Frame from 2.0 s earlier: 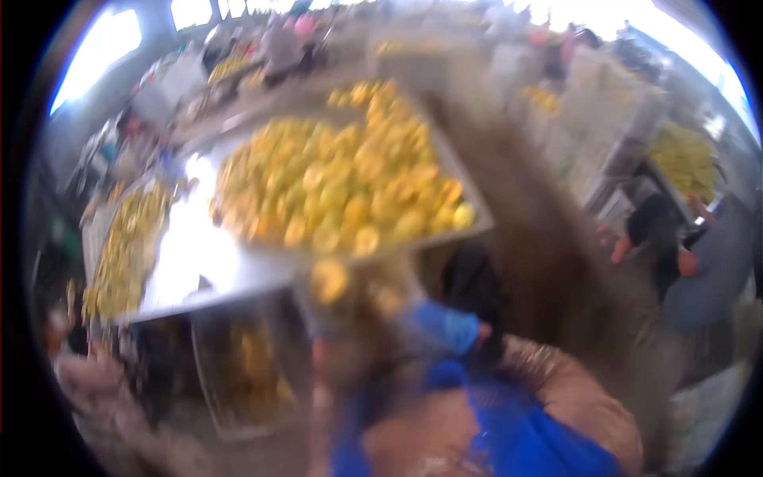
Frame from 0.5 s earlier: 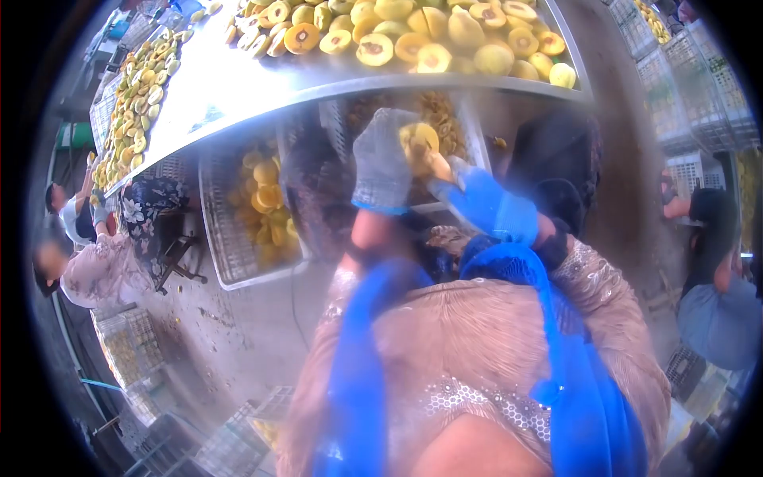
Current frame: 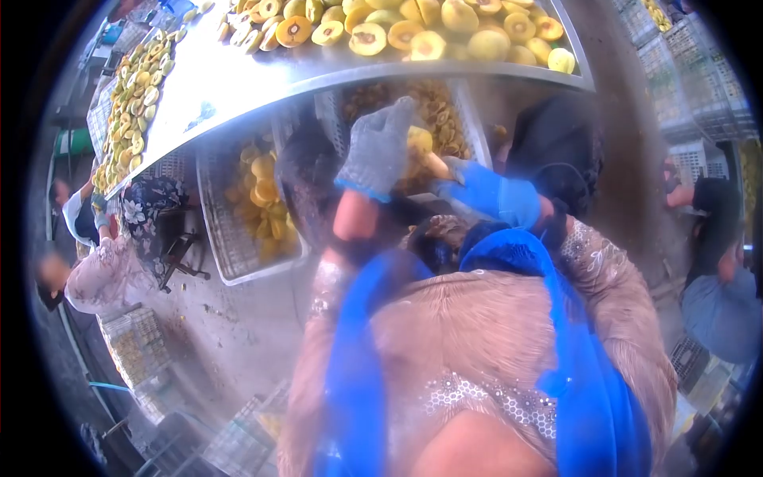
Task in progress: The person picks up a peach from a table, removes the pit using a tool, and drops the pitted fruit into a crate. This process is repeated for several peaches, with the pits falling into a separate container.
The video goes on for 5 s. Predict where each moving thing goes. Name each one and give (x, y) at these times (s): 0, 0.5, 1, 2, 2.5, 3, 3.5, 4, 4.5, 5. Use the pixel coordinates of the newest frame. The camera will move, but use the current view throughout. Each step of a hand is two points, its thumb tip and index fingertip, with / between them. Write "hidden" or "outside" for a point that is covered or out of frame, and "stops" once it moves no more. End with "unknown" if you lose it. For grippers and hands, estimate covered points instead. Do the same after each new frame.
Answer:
wooden-handled pitting tool: (436, 165) (421, 139) (426, 138) (430, 134) (427, 137) (420, 152) (403, 183) (376, 193) (355, 183) (396, 133)
yellow peach half: (418, 143) (412, 115) (418, 116) (417, 110) (410, 116) (401, 134) (391, 159) (377, 159) (353, 155) (232, 159)
left hand: (411, 105)/(418, 120) (396, 100)/(398, 93) (406, 93)/(414, 98) (402, 88)/(406, 87) (400, 91)/(406, 89) (384, 114)/(395, 107) (380, 140)/(383, 131) (361, 137)/(376, 129) (324, 134)/(343, 122) (240, 141)/(223, 139)
right hand: (441, 212)/(420, 149) (421, 157)/(411, 169) (425, 158)/(432, 168) (427, 154)/(438, 172) (434, 153)/(432, 165) (416, 171)/(422, 177) (394, 211)/(395, 215) (384, 223)/(380, 234) (367, 218)/(364, 213) (397, 156)/(410, 160)

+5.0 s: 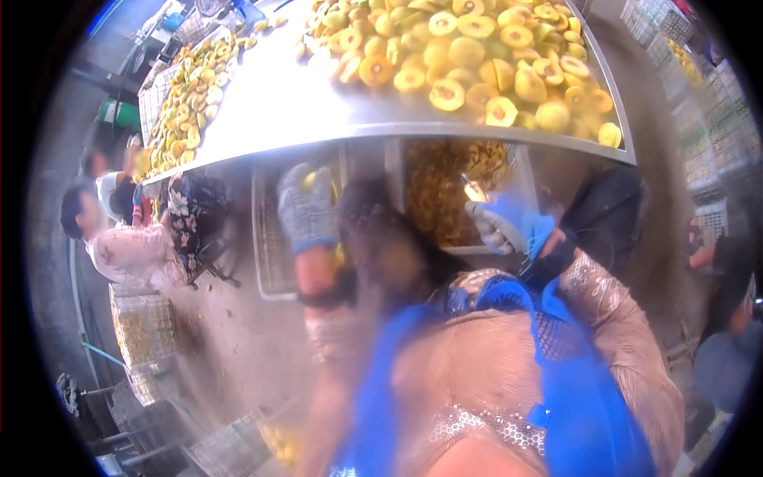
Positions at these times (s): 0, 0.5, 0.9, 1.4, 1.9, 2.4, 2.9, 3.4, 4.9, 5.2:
wooden-handled pitting tool: (475, 191) (509, 199) (512, 173) (495, 174) (488, 191) (497, 206) (499, 204) (504, 168) (493, 190) (498, 200)
yellow peach half: (409, 80) (410, 80) (410, 79) (471, 145) (482, 160) (404, 156) hidden hidden hidden hidden
yellow peach half: (447, 94) (447, 94) (447, 94) (447, 94) (447, 94) (447, 94) (447, 94) (442, 103) (473, 171) (478, 184)
left hand: (330, 169)/(310, 162) (411, 77)/(404, 62) (415, 88)/(411, 65) (453, 124)/(452, 123) (463, 143)/(465, 141) (397, 147)/(383, 135) (444, 91)/(422, 80) (440, 90)/(438, 85) (429, 137)/(470, 148) (450, 137)/(481, 162)
right hand: (473, 212)/(483, 217) (507, 206)/(510, 216) (504, 188)/(509, 201) (491, 195)/(492, 184) (485, 213)/(483, 200) (493, 218)/(490, 218) (494, 219)/(493, 218) (503, 195)/(492, 178) (505, 214)/(490, 184) (514, 222)/(492, 190)

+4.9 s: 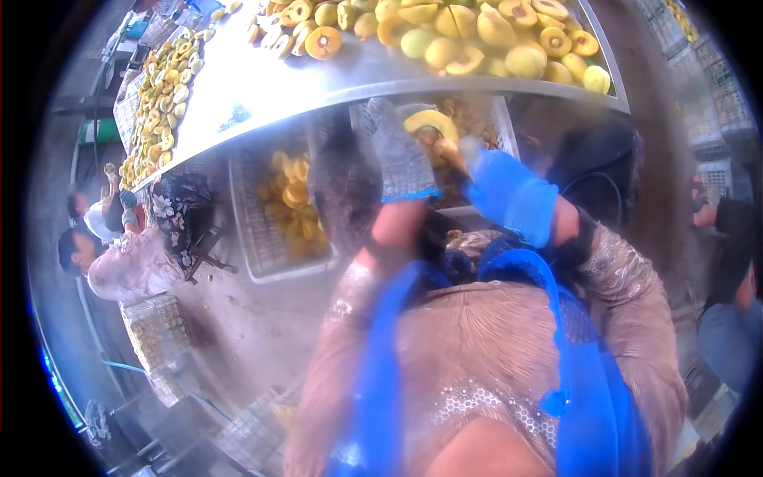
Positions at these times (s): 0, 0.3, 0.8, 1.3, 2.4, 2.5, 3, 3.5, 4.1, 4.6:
wooden-handled pitting tool: (452, 153) (458, 163) (460, 164) (471, 164) (455, 177) (459, 181) (453, 172) (448, 170) (442, 169) (469, 159)
yellow peach half: (430, 131) (439, 145) (441, 144) (443, 148) (430, 169) (433, 175) (437, 152) (440, 147) (394, 136) hidden
left hand: (366, 103)/(422, 107) (393, 99)/(438, 121) (396, 101)/(437, 119) (406, 100)/(449, 119) (398, 119)/(442, 140) (405, 120)/(448, 145) (420, 125)/(432, 124) (418, 116)/(439, 127) (348, 115)/(384, 109) (272, 111)/(247, 108)
right hand: (468, 179)/(448, 145) (480, 188)/(450, 153) (473, 191)/(455, 152) (469, 178)/(461, 157) (459, 193)/(451, 181) (467, 207)/(453, 184) (451, 199)/(437, 182) (448, 198)/(450, 198) (440, 210)/(445, 205) (468, 181)/(477, 185)

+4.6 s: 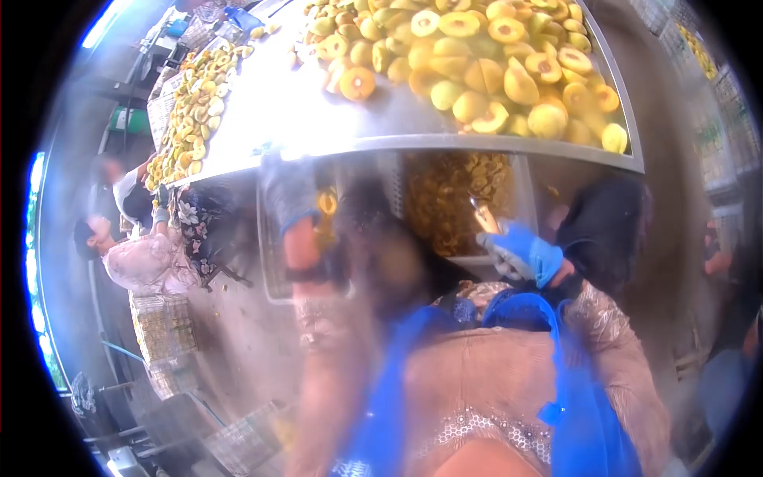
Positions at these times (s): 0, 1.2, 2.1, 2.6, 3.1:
wooden-handled pitting tool: (485, 218) (474, 187) (471, 217) (453, 228) (477, 227)
orange-yellow peach half: (356, 83) (415, 141) (452, 195) (455, 196) (308, 184)
left hand: (306, 154)/(282, 145) (411, 123)/(400, 119) (438, 169)/(438, 160) (432, 167)/(444, 164) (327, 170)/(298, 160)
right hand: (482, 239)/(490, 243) (463, 214)/(463, 197) (463, 235)/(460, 241) (452, 250)/(461, 256) (475, 243)/(482, 246)

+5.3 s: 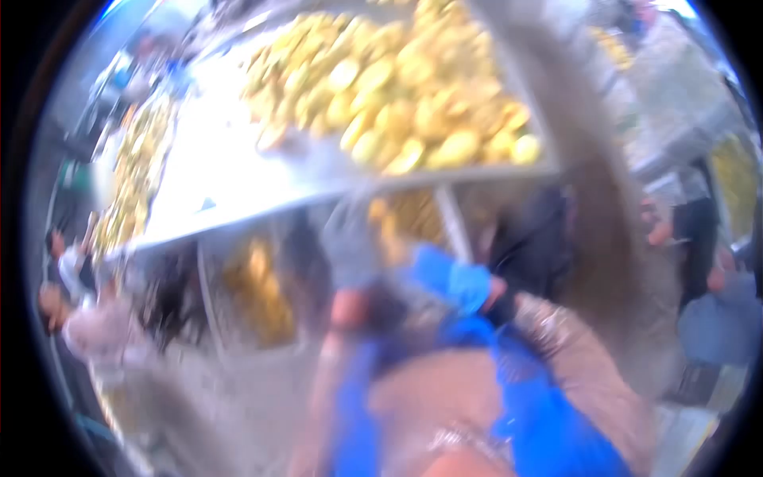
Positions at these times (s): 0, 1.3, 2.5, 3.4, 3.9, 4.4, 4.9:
wooden-handled pitting tool: (397, 248) (399, 265) (412, 220) (389, 243) (395, 250) (397, 237) (400, 245)
orange-yellow peach half: (381, 218) (276, 229) hidden hidden hidden hidden hidden
yellow peach half: hidden hidden (334, 136) (375, 213) (372, 229) (374, 223) (383, 230)
left hand: (376, 217)/(372, 200) (262, 217)/(256, 211) (329, 139)/(324, 131) (358, 202)/(350, 194) (345, 208)/(360, 197) (358, 208)/(358, 198) (368, 207)/(375, 201)
right hand: (389, 283)/(382, 279) (409, 268)/(407, 269) (407, 241)/(408, 237) (380, 270)/(380, 263) (393, 274)/(397, 254) (398, 263)/(394, 247) (404, 270)/(389, 249)

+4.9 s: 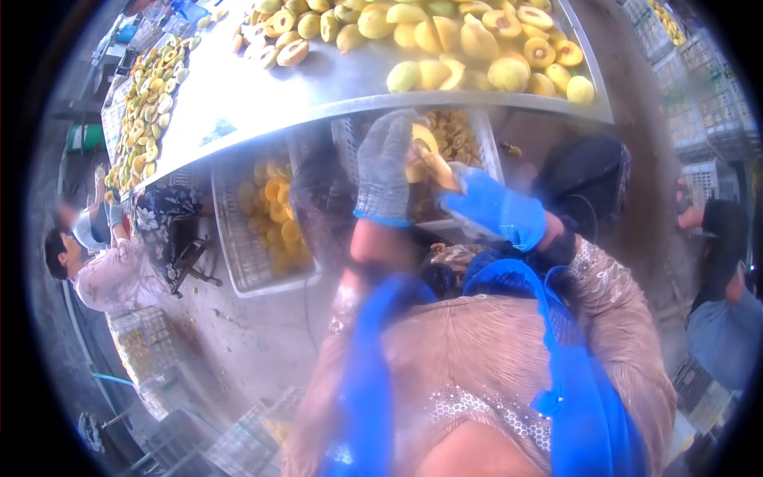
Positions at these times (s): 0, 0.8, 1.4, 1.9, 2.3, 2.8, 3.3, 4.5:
wooden-handled pitting tool: (439, 169) (440, 166) (442, 178) (438, 177) (432, 182) (422, 182) (409, 185) (468, 164)
yellow peach half: (421, 149) (403, 142) (405, 146) (408, 148) (413, 148) (411, 152) (403, 153) hidden
greenish-yellow peach half: (403, 78) (403, 78) (403, 78) (403, 78) (403, 78) (403, 78) (403, 78) (383, 54)
left hand: (405, 121)/(412, 116) (377, 123)/(399, 102) (400, 139)/(392, 116) (405, 140)/(392, 115) (396, 124)/(402, 119) (387, 128)/(400, 124) (370, 126)/(401, 122) (373, 37)/(389, 35)
right hand: (442, 199)/(425, 173) (443, 197)/(435, 177) (436, 208)/(440, 213) (433, 201)/(425, 205) (434, 208)/(438, 217) (420, 204)/(430, 219) (414, 212)/(426, 225) (466, 189)/(469, 197)

